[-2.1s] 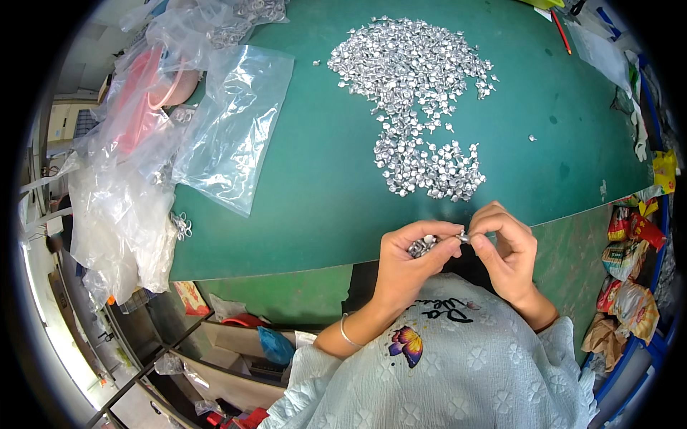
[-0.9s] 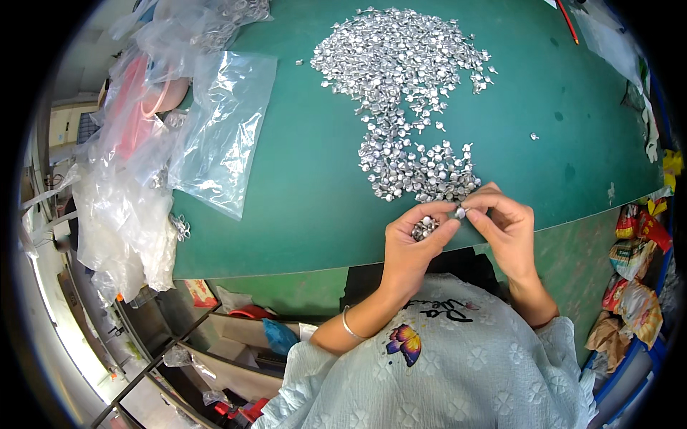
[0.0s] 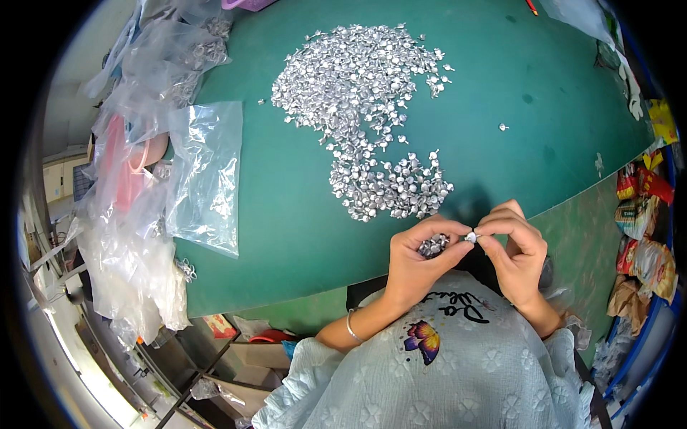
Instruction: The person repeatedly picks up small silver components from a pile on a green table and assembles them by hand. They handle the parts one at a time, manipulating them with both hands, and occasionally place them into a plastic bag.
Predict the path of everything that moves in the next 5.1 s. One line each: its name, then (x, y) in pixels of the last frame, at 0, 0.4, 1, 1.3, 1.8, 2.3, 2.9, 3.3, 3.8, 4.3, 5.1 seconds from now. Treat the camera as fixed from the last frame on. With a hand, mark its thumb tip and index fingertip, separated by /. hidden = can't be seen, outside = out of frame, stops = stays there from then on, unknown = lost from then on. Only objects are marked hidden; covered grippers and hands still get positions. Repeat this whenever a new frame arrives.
handful of small silver components: (433, 246) (393, 265) (359, 287) (369, 269) (369, 272) (369, 270) (374, 266) (376, 270) (375, 261) (382, 269) (377, 256)
small silver component: (470, 237) (435, 258) (394, 279) (395, 266) hidden hidden hidden hidden hidden hidden hidden
small silver component: hidden hidden hidden hidden hidden (414, 193) (407, 249) (409, 254) (405, 255) hidden hidden
left hand: (466, 245)/(466, 231) (431, 265)/(431, 250) (395, 284)/(388, 270) (388, 267)/(390, 264) (362, 240)/(373, 248) (367, 238)/(378, 229) (405, 258)/(401, 245) (407, 261)/(403, 250) (393, 259)/(402, 254) (379, 237)/(391, 259) (365, 227)/(377, 216)
right hand: (475, 238)/(479, 231) (437, 262)/(443, 252) (396, 279)/(400, 271) (409, 253)/(411, 248) (397, 209)/(389, 198) (418, 197)/(416, 192) (413, 248)/(409, 240) (411, 251)/(414, 247) (427, 224)/(429, 219) (423, 211)/(415, 201) (425, 115)/(426, 82)

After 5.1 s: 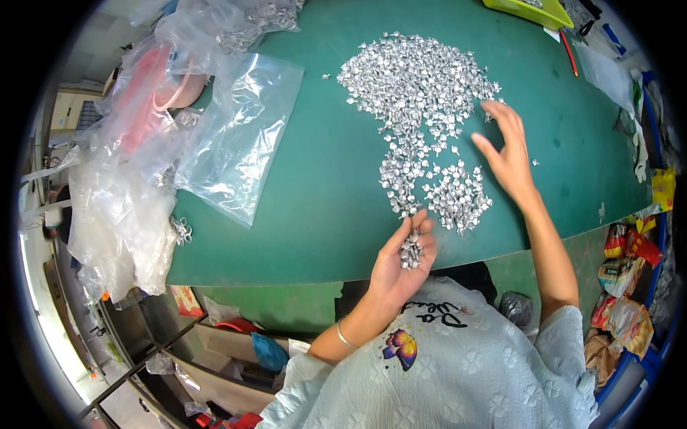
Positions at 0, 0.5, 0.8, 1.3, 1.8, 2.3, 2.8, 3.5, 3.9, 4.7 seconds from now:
handful of small silver components: (410, 251) (408, 242) (399, 238) (393, 249) (407, 249) (414, 252) (418, 238) (420, 252) (424, 262) (423, 245)
small silver component: hidden hidden hidden hidden hidden (460, 188) (456, 221) (460, 240) (467, 253) (531, 180)
left hand: (404, 221)/(418, 213) (405, 209)/(416, 207) (398, 208)/(408, 210) (384, 213)/(394, 207) (396, 218)/(421, 217) (415, 223)/(429, 221) (442, 232)/(445, 222) (449, 248)/(452, 238) (455, 259)/(459, 250) (447, 239)/(448, 229)
right hand: (476, 135)/(484, 107) (435, 128)/(439, 93) (428, 187)/(416, 157) (443, 223)/(433, 206) (445, 188)/(443, 167) (467, 191)/(466, 180) (464, 225)/(462, 209) (463, 246)/(466, 233) (468, 257)/(472, 242) (528, 187)/(531, 179)

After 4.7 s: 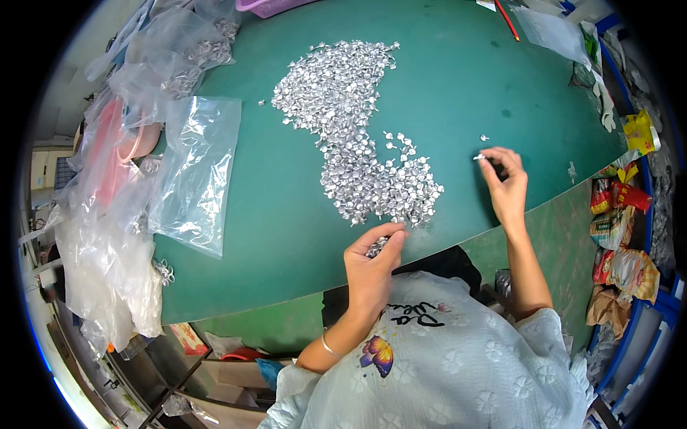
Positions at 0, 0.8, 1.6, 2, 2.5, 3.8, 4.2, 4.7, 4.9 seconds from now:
handful of small silver components: (377, 247) (390, 257) (380, 249) (379, 254) (381, 251) (377, 247) (380, 244) (388, 260) (385, 255)
left hand: (399, 236)/(400, 226) (389, 229)/(407, 231) (407, 239)/(407, 230) (409, 243)/(411, 235) (403, 242)/(409, 247) (404, 234)/(405, 227) (399, 233)/(405, 233) (390, 228)/(400, 236) (388, 227)/(400, 230)
right hand: (482, 164)/(483, 155) (420, 194)/(416, 185) (417, 240)/(415, 223) (419, 245)/(420, 227) (423, 228)/(423, 216) (423, 230)/(421, 217) (421, 227)/(418, 216) (412, 200)/(411, 190) (413, 204)/(412, 195)

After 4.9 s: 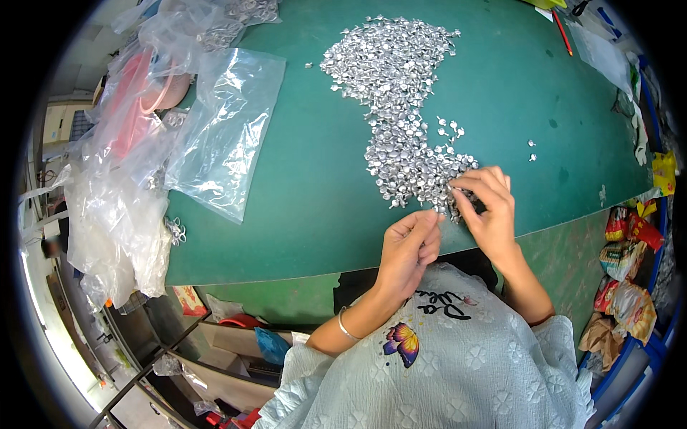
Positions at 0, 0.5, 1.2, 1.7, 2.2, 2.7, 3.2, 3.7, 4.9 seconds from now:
handful of small silver components: (424, 243) (416, 229) (415, 234) (424, 256) (423, 246) (417, 230) (422, 270) (423, 275) (425, 247)
small silver component: (452, 188) (451, 225) (452, 224) (444, 232) hidden hidden hidden hidden hidden
small silver component: hidden hidden hidden hidden hidden (454, 224) (457, 230) (461, 238) (463, 244)
left hand: (431, 215)/(441, 220) (441, 219)/(448, 214) (441, 227)/(447, 219) (434, 222)/(439, 236) (425, 212)/(440, 232) (443, 223)/(449, 215) (440, 225)/(453, 230) (447, 231)/(461, 237) (450, 240)/(463, 236)
right hand: (457, 195)/(459, 186) (459, 226)/(461, 216) (460, 228)/(463, 220) (462, 203)/(464, 195) (455, 178)/(455, 172) (461, 227)/(461, 220) (460, 235)/(464, 219) (462, 241)/(468, 227) (460, 249)/(463, 232)

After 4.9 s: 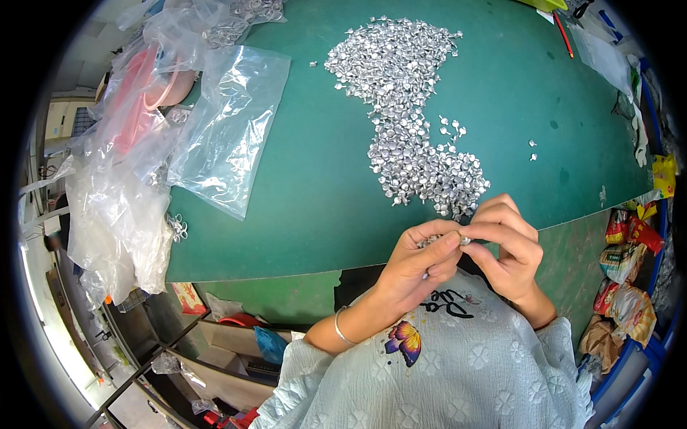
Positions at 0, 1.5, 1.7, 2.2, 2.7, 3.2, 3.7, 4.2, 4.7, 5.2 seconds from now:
handful of small silver components: (427, 243) (422, 257) (427, 249) (415, 225) (420, 238) (417, 237) (417, 245) (417, 246) (420, 229) (430, 243)
small silver component: (465, 240) (439, 240) hidden hidden hidden hidden hidden hidden hidden hidden
small silver component: hidden hidden hidden (454, 207) (459, 218) (459, 223) (460, 229) (460, 230) (448, 224) hidden
left hand: (452, 236)/(465, 233) (431, 219)/(440, 237) (432, 214)/(442, 234) (442, 219)/(444, 204) (454, 234)/(453, 214) (447, 226)/(448, 220) (448, 234)/(451, 226) (448, 235)/(450, 227) (439, 217)/(447, 228) (432, 212)/(447, 224)
right hand: (462, 245)/(465, 228) (470, 183)/(474, 172) (458, 169)/(458, 160) (467, 209)/(468, 199) (468, 222)/(474, 213) (464, 230)/(467, 217) (462, 236)/(467, 222) (462, 238)/(466, 225) (450, 229)/(456, 219) (464, 172)/(464, 159)

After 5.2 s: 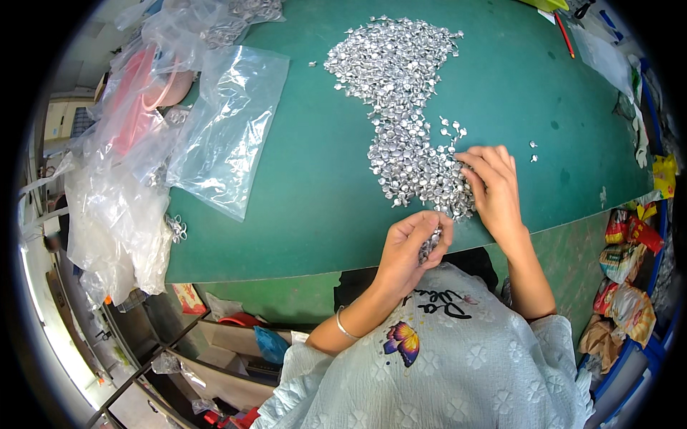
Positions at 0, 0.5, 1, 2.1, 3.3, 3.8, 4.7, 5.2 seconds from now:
handful of small silver components: (430, 245) (416, 231) (419, 239) (428, 250) (421, 228) (416, 235) (437, 252) hidden
small silver component: hidden (454, 215) (461, 230) hidden hidden hidden hidden hidden
left hand: (433, 213)/(448, 225) (447, 226)/(446, 211) (448, 234)/(452, 226) (431, 212)/(443, 235) (448, 219)/(454, 223) (447, 226)/(449, 222) (441, 217)/(451, 243) (446, 222)/(457, 226)
right hand: (465, 173)/(465, 160) (462, 217)/(466, 207) (463, 237)/(466, 223) (466, 163)/(465, 156) (464, 228)/(463, 213) (463, 232)/(467, 220) (474, 175)/(474, 166) (476, 173)/(475, 170)

